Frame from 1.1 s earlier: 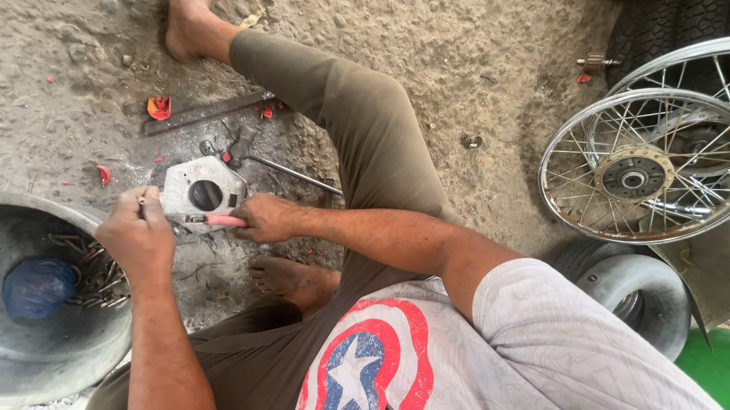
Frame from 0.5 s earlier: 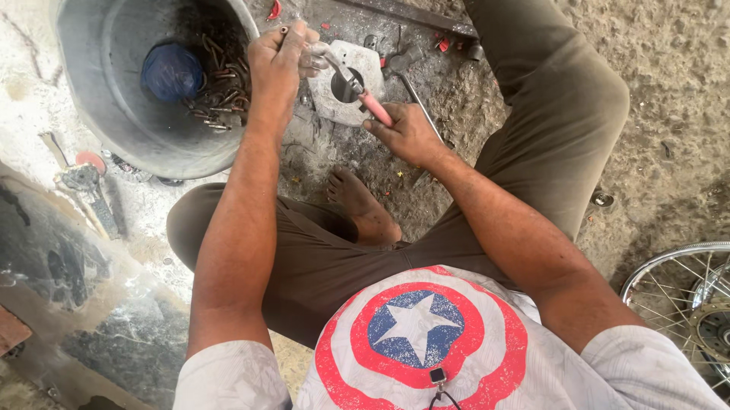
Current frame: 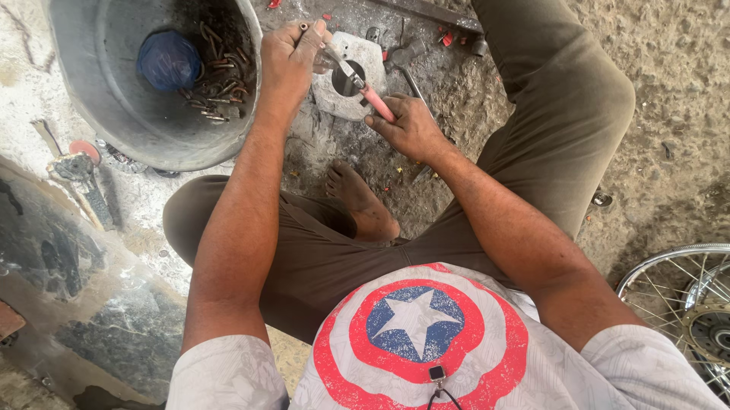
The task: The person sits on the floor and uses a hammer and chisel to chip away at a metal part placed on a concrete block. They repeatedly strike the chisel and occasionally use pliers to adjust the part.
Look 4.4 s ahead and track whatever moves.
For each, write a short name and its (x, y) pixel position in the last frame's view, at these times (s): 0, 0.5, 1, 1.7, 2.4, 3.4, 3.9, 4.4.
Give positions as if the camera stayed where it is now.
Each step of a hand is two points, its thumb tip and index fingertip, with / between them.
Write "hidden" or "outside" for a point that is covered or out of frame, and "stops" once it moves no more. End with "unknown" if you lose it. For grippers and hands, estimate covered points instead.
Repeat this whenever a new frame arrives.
pink-handled pliers: (365, 90) (364, 104) (374, 67) (383, 74) (375, 79) (383, 79) (380, 83) (393, 61)
small bent metal tube: (310, 31) (304, 29) (324, 42) (328, 45) (326, 55) (332, 53) (327, 50) hidden
left hand: (320, 24)/(329, 38) (320, 27)/(316, 26) (338, 46)/(332, 43) (339, 50)/(333, 46) (340, 51)/(333, 48) (341, 57)/(336, 55) (344, 58)/(335, 54) (329, 30)/(329, 47)
right hand: (366, 121)/(381, 120) (372, 134)/(386, 130) (380, 98)/(397, 91) (376, 104)/(389, 103) (380, 104)/(393, 107) (377, 106)/(388, 106) (379, 110)/(392, 107) (381, 99)/(396, 97)

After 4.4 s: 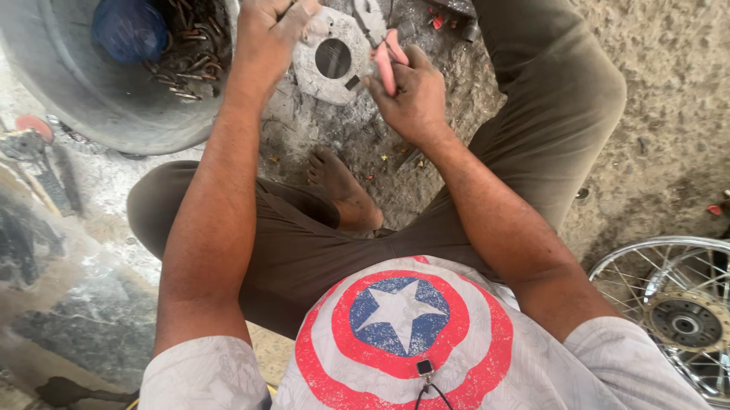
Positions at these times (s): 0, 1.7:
left hand: (313, 5)/(312, 23) (319, 26)/(320, 22)

